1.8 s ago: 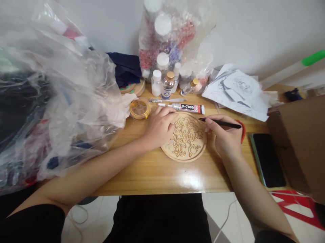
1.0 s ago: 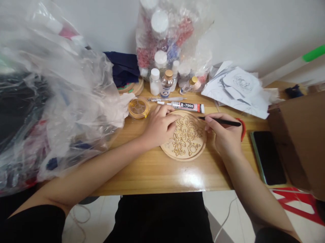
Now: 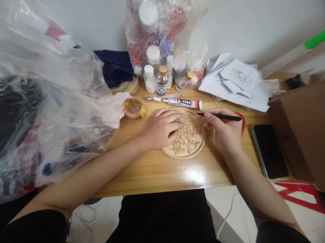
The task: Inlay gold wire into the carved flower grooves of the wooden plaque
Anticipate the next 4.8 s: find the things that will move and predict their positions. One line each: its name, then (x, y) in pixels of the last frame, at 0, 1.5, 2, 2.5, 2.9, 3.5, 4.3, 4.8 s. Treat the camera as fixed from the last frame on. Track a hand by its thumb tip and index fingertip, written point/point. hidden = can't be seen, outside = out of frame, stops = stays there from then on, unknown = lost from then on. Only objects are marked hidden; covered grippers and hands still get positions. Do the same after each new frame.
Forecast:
black tweezers: (219, 116) (218, 116) (218, 117) (215, 114) (216, 115) (216, 114) (217, 114) (203, 151)
left hand: (178, 129)/(185, 127) (174, 128)/(185, 127) (174, 126)/(186, 125) (168, 106)/(175, 104) (175, 108)/(179, 111) (170, 153)/(168, 131) (170, 153)/(174, 149) (168, 153)/(175, 150)
right hand: (203, 114)/(206, 114) (203, 113)/(205, 114) (202, 113)/(204, 114) (200, 113)/(201, 114) (202, 114)/(202, 114) (204, 114)/(202, 115) (203, 111)/(205, 112) (191, 149)/(191, 145)

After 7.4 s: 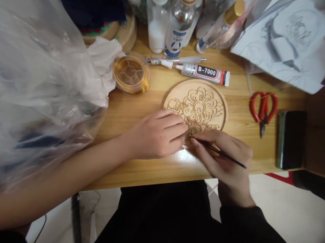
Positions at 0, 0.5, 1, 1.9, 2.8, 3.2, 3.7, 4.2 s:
black tweezers: (218, 151) (216, 151) (218, 148) (230, 149) (222, 145) (220, 145) (220, 144) (228, 141)
right hand: (193, 144)/(195, 140) (193, 143)/(193, 139) (194, 141)/(195, 140) (199, 144)/(200, 142) (196, 142)/(196, 139) (195, 142)/(195, 140) (195, 140)/(197, 142) (198, 139)/(202, 139)

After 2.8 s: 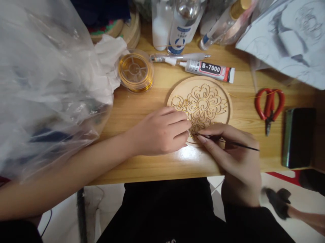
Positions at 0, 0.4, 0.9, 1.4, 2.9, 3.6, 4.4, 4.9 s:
black tweezers: (226, 141) (224, 141) (224, 140) (232, 138) (224, 141) (223, 144) (226, 142) (226, 142)

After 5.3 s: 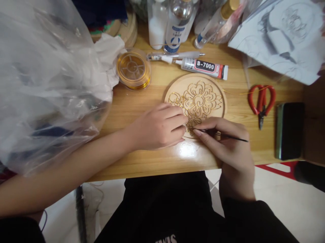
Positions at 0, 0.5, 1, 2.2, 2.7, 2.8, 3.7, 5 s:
black tweezers: (220, 134) (219, 135) (228, 135) (220, 134) (220, 135) (221, 134) stops

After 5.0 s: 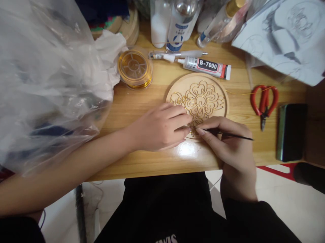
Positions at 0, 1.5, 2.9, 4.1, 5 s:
black tweezers: (223, 134) (223, 134) (222, 136) (239, 132) (244, 129)
left hand: (187, 137)/(183, 131) (187, 138)/(184, 132) (187, 137)/(185, 132) (184, 140)/(189, 130) (185, 139)/(191, 129)
right hand: (197, 131)/(199, 133) (198, 132)/(199, 133) (197, 133)/(199, 135) (211, 124)/(215, 125) (216, 121)/(219, 119)

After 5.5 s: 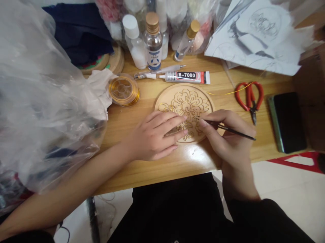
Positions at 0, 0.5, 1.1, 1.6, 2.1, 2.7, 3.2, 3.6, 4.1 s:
black tweezers: (225, 128) (227, 128) (227, 128) (228, 128) (228, 128) (243, 121) (258, 115) (264, 114) (265, 116)
right hand: (200, 124)/(202, 122) (202, 124)/(204, 120) (201, 123)/(204, 120) (201, 123)/(203, 120) (202, 123)/(204, 120) (213, 115)/(218, 112) (231, 108)/(233, 107) (241, 107)/(239, 107) (242, 106)/(243, 107)

